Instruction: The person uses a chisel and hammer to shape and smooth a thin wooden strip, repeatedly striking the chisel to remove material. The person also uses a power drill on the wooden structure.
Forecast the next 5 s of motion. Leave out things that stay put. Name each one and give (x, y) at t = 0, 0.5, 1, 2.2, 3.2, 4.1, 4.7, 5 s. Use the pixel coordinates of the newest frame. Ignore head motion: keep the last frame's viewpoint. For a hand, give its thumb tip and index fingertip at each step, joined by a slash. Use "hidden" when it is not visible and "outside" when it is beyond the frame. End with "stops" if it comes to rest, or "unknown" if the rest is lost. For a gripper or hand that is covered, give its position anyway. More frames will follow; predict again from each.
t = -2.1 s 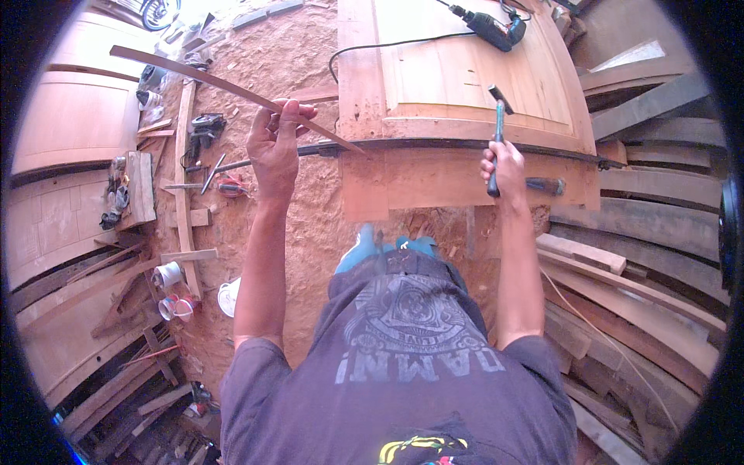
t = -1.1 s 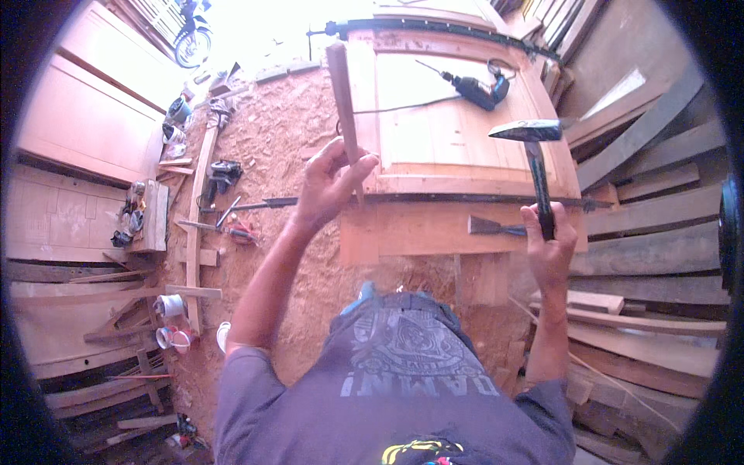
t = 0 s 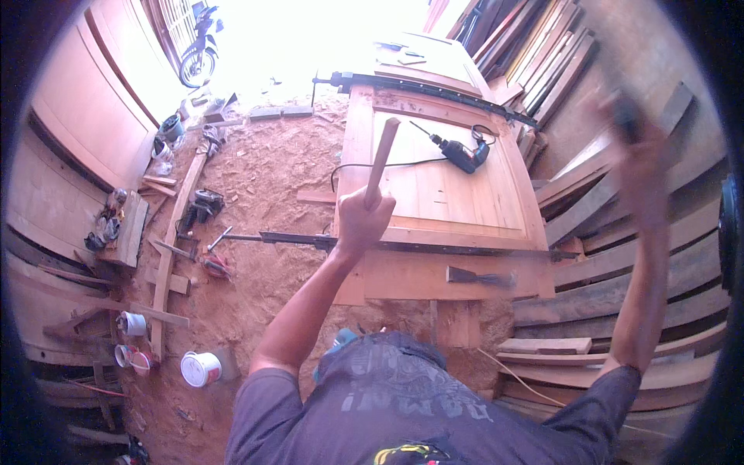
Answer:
thin tapered wooden strip: (378, 172) (382, 169) (381, 172) (358, 178) stops
hammer with green and black handle: (611, 76) (633, 99) (624, 117) (519, 333) (520, 264) (539, 302) (548, 307) (461, 305)
wide-blade chisel: (479, 278) (479, 278) (479, 278) (479, 278) (479, 278) (439, 291) (400, 266) (402, 266)
left hand: (385, 193)/(370, 212) (390, 192)/(374, 211) (389, 192)/(373, 212) (343, 268)/(355, 270) (313, 284)/(311, 287) (453, 300)/(449, 290) (417, 271)/(407, 265) (413, 272)/(405, 264)
right hand: (587, 127)/(587, 114) (620, 132)/(612, 140) (609, 156)/(602, 147) (498, 350)/(502, 359) (512, 268)/(513, 268) (522, 302)/(520, 301) (555, 300)/(540, 302) (503, 300)/(492, 305)

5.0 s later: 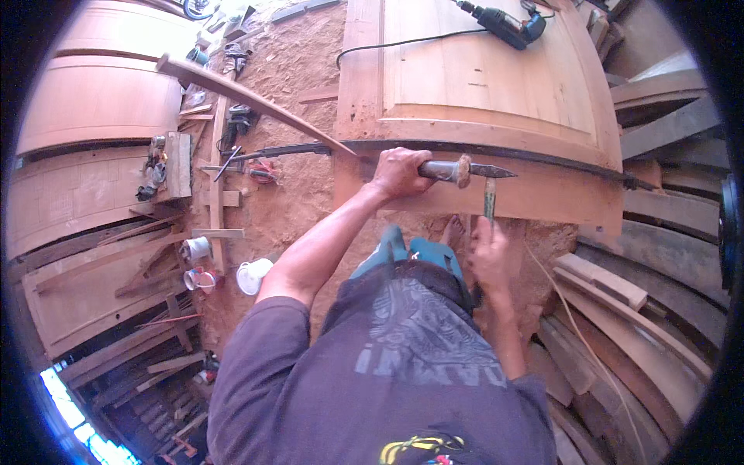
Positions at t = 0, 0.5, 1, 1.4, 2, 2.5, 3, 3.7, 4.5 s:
thin tapered wooden strip: (256, 101) (256, 101) (256, 101) (256, 101) (397, 273) (389, 353) (359, 366) (388, 241) (324, 271)
hammer with green and black handle: (487, 227) (502, 238) (484, 385) (438, 335) (496, 267) (512, 248) stops
wide-blade chisel: (418, 169) (408, 186) (396, 198) (385, 201) (388, 221) (408, 301) (409, 337) (448, 293) (439, 283)
left hand: (434, 176)/(423, 166) (420, 196)/(418, 186) (411, 226)/(416, 216) (396, 224)/(403, 216) (407, 242)/(414, 235) (409, 340)/(422, 344) (380, 351)/(398, 357) (436, 212)/(440, 223) (337, 236)/(349, 254)
right hand: (543, 230)/(529, 230) (496, 243)/(496, 253) (503, 399)/(492, 375) (435, 331)/(415, 332) (495, 256)/(510, 255) (474, 267)/(507, 275) (438, 342)/(430, 326) (440, 279)/(440, 272) (403, 315)/(447, 282)

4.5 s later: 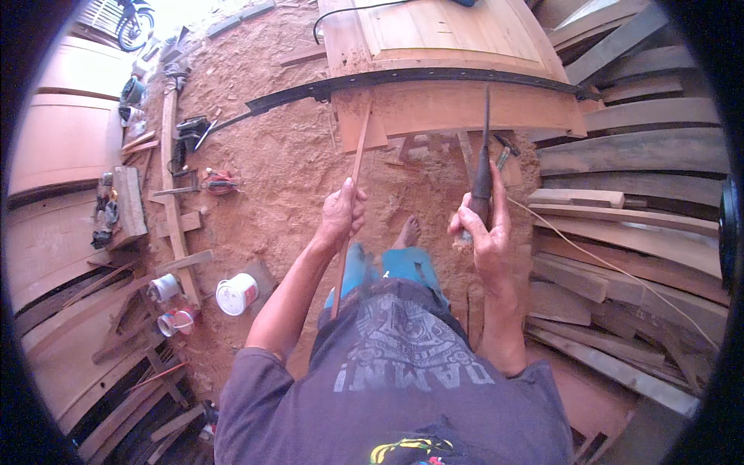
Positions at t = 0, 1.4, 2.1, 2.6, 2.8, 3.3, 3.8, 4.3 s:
thin tapered wooden strip: (352, 203) (363, 238) (358, 231) (355, 231) (351, 226) (356, 228) (359, 222) (358, 223)
wide-blade chisel: (482, 169) (391, 177) (389, 154) (386, 194) (386, 176) (394, 151) (389, 160) (389, 169)
left hand: (347, 178)/(362, 198) (372, 184)/(386, 205) (371, 183)/(383, 204) (374, 185)/(382, 208) (370, 176)/(382, 199) (374, 182)/(385, 206) (371, 177)/(385, 199) (374, 186)/(386, 208)
right hand: (463, 206)/(489, 166) (394, 195)/(398, 174) (392, 173)/(395, 153) (387, 220)/(393, 198) (386, 201)/(393, 178) (392, 176)/(398, 154) (389, 180)/(395, 159) (389, 194)/(395, 173)

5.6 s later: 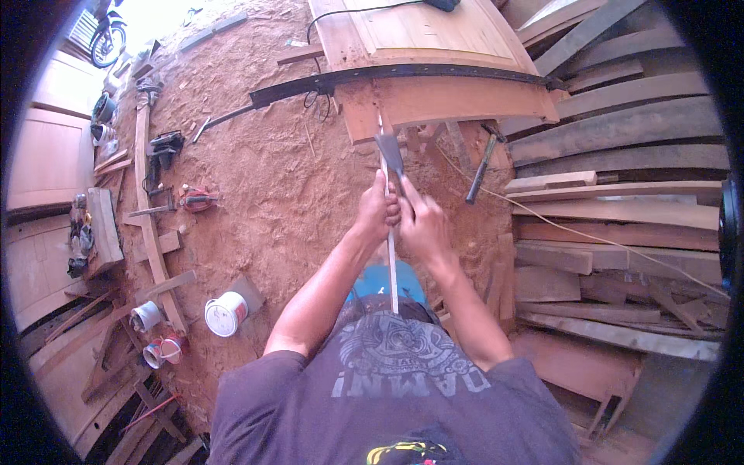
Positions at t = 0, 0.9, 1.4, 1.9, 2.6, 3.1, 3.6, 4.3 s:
wide-blade chisel: (399, 177) (400, 138) (394, 173) (396, 135) (401, 152) (394, 141) (398, 146) (400, 133)
right hand: (402, 197)/(405, 175) (399, 154)/(403, 136) (398, 196)/(400, 176) (396, 153)/(399, 134) (401, 173)/(405, 152) (395, 162)/(400, 140) (397, 168)/(401, 149) (400, 156)/(404, 136)

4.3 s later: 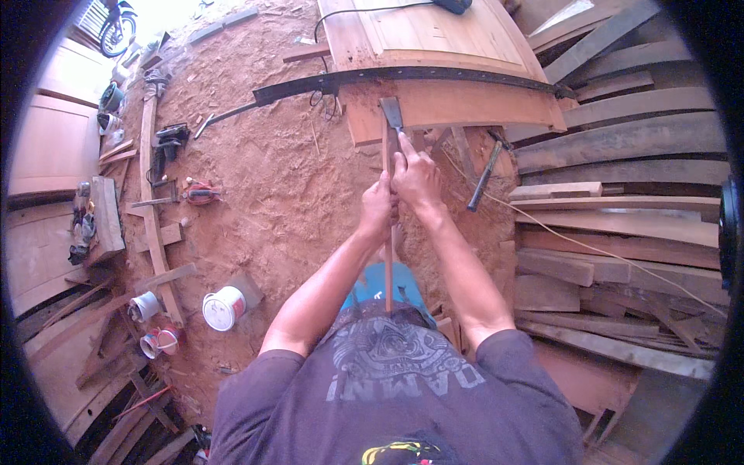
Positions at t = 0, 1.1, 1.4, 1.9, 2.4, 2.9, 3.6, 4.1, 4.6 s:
thin tapered wooden strip: (387, 205) (385, 205) (382, 208) (358, 172) (189, 118) (242, 1) outside outside outside
hammer with green and black handle: (485, 174) (485, 174) (485, 174) (485, 174) (485, 174) (485, 174) (486, 194) (533, 175) (539, 158)
wide-blade chisel: (400, 136) (399, 159) (396, 161) (459, 139) (461, 105) stops
left hand: (385, 175)/(396, 192) (385, 176)/(387, 192) (386, 180)/(387, 191) (362, 157)/(361, 146) (230, 129)/(233, 115) (266, 15)/(269, 16) (329, 15)/(326, 16) (348, 16)/(348, 15) (340, 10)/(338, 10)
right hand: (399, 160)/(404, 139) (398, 182)/(402, 163) (395, 184)/(400, 162) (443, 150)/(453, 135) (429, 98)/(446, 96) (478, 168)/(504, 150) (467, 203)/(483, 208) (518, 174)/(515, 184) (525, 159)/(523, 169)

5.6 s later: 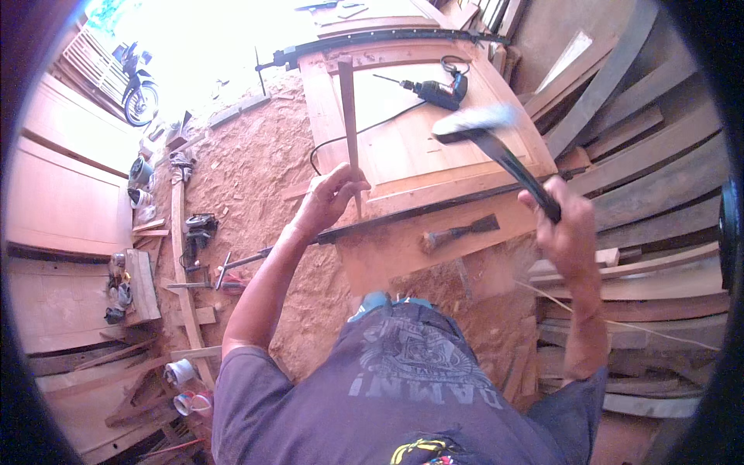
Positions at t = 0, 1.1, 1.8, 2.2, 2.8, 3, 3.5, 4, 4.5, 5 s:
thin tapered wooden strip: (351, 137) (351, 148) (350, 144) (360, 134) (339, 145) (335, 144) (346, 139) (366, 141) stops
hammer with green and black handle: (517, 169) (531, 40) (468, 75) (486, 71) (511, 66) (519, 65) (530, 140) (561, 295) (550, 309) (542, 306)
left hand: (356, 184)/(358, 183) (371, 181)/(364, 175) (367, 126)/(367, 154) (377, 122)/(376, 151) (370, 125)/(368, 157) (359, 131)/(358, 161) (369, 130)/(366, 150) (346, 263)/(364, 263) (354, 240)/(370, 234) (353, 242)/(369, 237)
right hand: (528, 192)/(540, 197) (561, 109)/(557, 93) (564, 117)/(559, 87) unknown

